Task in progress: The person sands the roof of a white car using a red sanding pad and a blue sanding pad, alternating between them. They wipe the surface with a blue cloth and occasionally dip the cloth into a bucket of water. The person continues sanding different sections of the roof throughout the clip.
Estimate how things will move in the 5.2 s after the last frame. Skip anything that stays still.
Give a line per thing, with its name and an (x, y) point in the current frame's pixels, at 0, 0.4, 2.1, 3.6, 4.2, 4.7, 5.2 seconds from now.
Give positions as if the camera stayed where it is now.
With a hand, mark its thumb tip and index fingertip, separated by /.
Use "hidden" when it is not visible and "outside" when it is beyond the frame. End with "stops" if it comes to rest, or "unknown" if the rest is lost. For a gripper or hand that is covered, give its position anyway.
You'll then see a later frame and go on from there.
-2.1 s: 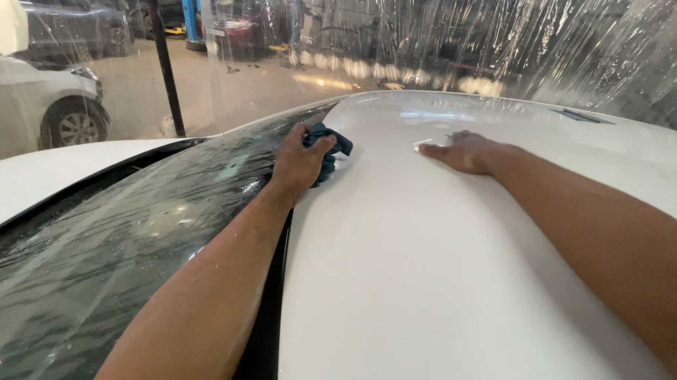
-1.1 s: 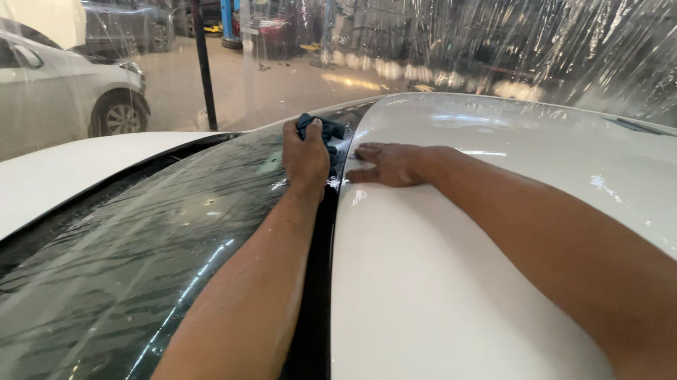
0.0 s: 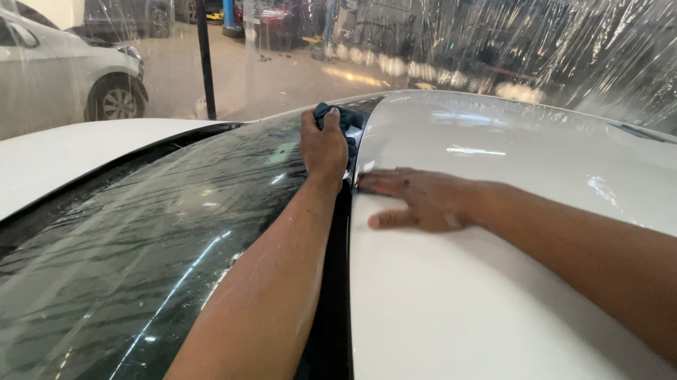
dark blue cloth: (341, 122) (346, 119) hidden hidden (584, 255) (416, 128) (479, 169)
blue sanding pad: hidden hidden hidden (551, 289) (522, 252) (419, 160) (369, 115)
left hand: (333, 111)/(329, 113) (338, 103)/(337, 107) outside (550, 324)/(539, 299) (512, 362)/(521, 262) (416, 189)/(393, 144) (397, 132)/(370, 113)
right hand: (376, 219)/(368, 176) (371, 200)/(372, 172) unknown

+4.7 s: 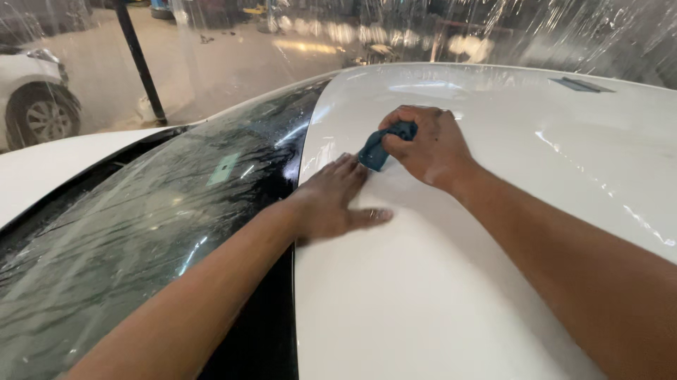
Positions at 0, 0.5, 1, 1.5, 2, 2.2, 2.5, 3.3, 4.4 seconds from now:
dark blue cloth: (383, 145) (452, 183) (453, 183) (453, 182) (451, 182) (451, 181) (450, 182) (449, 181) (442, 180)
blue sanding pad: (391, 182) (331, 127) (355, 167) (352, 204) (317, 192) (322, 151) (321, 189) (344, 161) (347, 155)
left hand: (393, 219)/(362, 163) (363, 145)/(331, 121) (356, 215)/(349, 158) (349, 274)/(341, 194) (333, 245)/(306, 183) (353, 177)/(320, 140) (344, 242)/(310, 180) (361, 202)/(342, 150) (377, 198)/(342, 148)
right hand: (395, 146)/(395, 137) (452, 188)/(453, 176) (455, 187)/(453, 172) (454, 186)/(451, 172) (453, 186)/(451, 174) (451, 184)/(450, 170) (450, 185)/(449, 171) (449, 184)/(449, 170) (436, 189)/(444, 167)

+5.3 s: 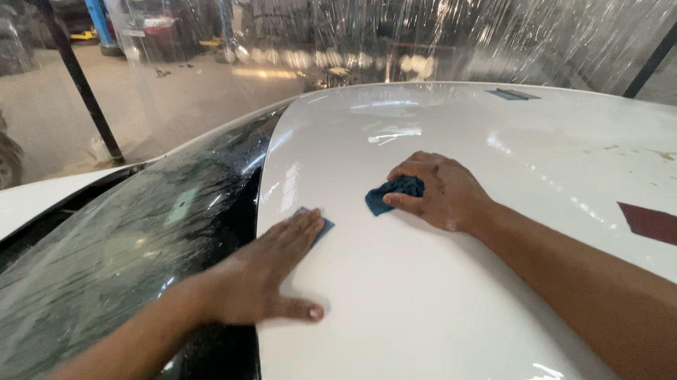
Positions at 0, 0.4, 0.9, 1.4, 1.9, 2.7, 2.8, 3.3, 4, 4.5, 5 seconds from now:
blue sanding pad: (316, 225) (283, 170) (285, 157) (284, 157) (291, 169) (292, 162) (312, 195) (282, 156) (269, 193) (316, 164) (302, 151)
left hand: (319, 306)/(308, 218) (313, 197)/(278, 165) (320, 180)/(284, 152) (316, 179)/(282, 151) (318, 203)/(289, 164) (318, 195)/(292, 156) (316, 255)/(303, 190) (314, 175)/(279, 155) (290, 230)/(262, 185) (340, 205)/(314, 162) (340, 181)/(309, 148)

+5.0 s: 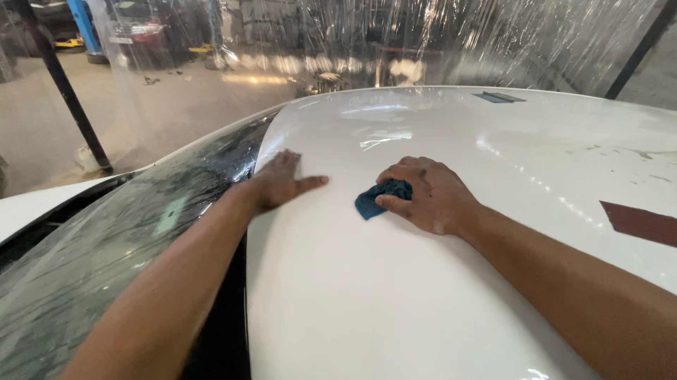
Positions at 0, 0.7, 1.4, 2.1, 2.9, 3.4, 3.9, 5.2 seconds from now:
dark blue cloth: (381, 197) (399, 179) (397, 180) (396, 182) (503, 148) (508, 162) (476, 159) (494, 158)
blue sanding pad: (294, 157) (327, 212) (303, 166) (274, 195) (391, 140) (306, 145) (283, 178) (476, 228)
left hand: (332, 185)/(300, 154) (328, 279)/(317, 209) (326, 203)/(309, 161) (294, 240)/(268, 188) (448, 168)/(405, 137) (352, 160)/(319, 140) (311, 207)/(286, 166) (335, 170)/(306, 151)
right hand: (379, 204)/(385, 187) (402, 183)/(409, 172) (395, 185)/(403, 172) (396, 187)/(402, 175) (495, 148)/(508, 146) (501, 163)/(512, 156) (472, 162)/(481, 153) (435, 171)/(439, 153)

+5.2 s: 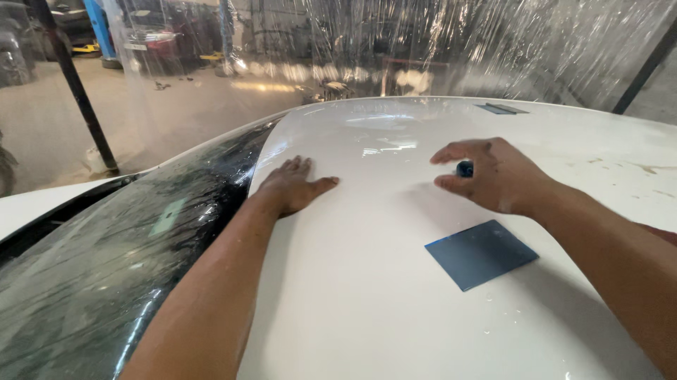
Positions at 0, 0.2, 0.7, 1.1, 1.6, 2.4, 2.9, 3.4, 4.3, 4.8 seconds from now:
left hand: (338, 179)/(309, 159) (318, 176)/(288, 162) (312, 217)/(277, 184) (298, 217)/(263, 189) (293, 200)/(254, 180) (302, 183)/(254, 173) (315, 186)/(258, 176) (338, 212)/(276, 189) (350, 227)/(295, 195) (308, 186)/(259, 177)
right hand: (437, 183)/(441, 165) (429, 229)/(427, 213) (496, 280)/(473, 246) (487, 282)/(471, 248) (485, 281)/(468, 246) (478, 279)/(461, 248) (471, 278)/(452, 246) (465, 280)/(448, 246) (474, 277)/(461, 240) (482, 277)/(471, 242)

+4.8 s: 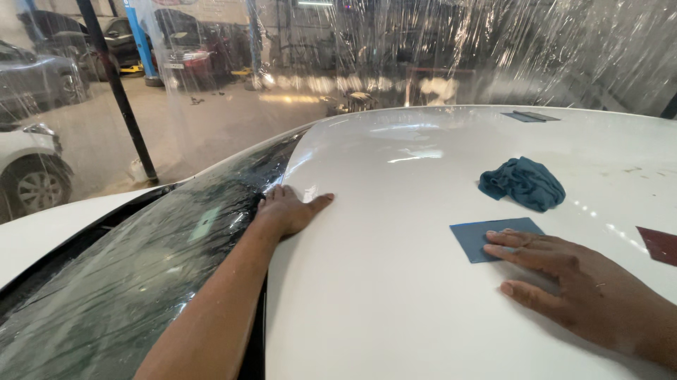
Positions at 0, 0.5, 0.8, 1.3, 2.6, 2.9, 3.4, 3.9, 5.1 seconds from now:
dark blue cloth: (523, 184) (523, 184) (523, 184) (523, 184) (523, 184) (493, 185) stops
blue sanding pad: (497, 239) (497, 239) (497, 239) (497, 239) (447, 267) (411, 265) (329, 247) (299, 191) (274, 211)
left hand: (332, 195)/(285, 186) (340, 222)/(297, 197) (329, 211)/(290, 192) (336, 227)/(292, 201) (443, 301)/(432, 254) (403, 287)/(400, 279) (328, 237)/(323, 198) (344, 207)/(311, 180) (306, 246)/(284, 206)
right hand: (507, 287)/(495, 251) (518, 282)/(516, 254) (528, 280)/(524, 254) (516, 277)/(511, 249) (510, 210)/(521, 164) (489, 198)/(498, 174) (491, 197)/(499, 175) (491, 196)/(500, 171) (493, 197)/(504, 175)

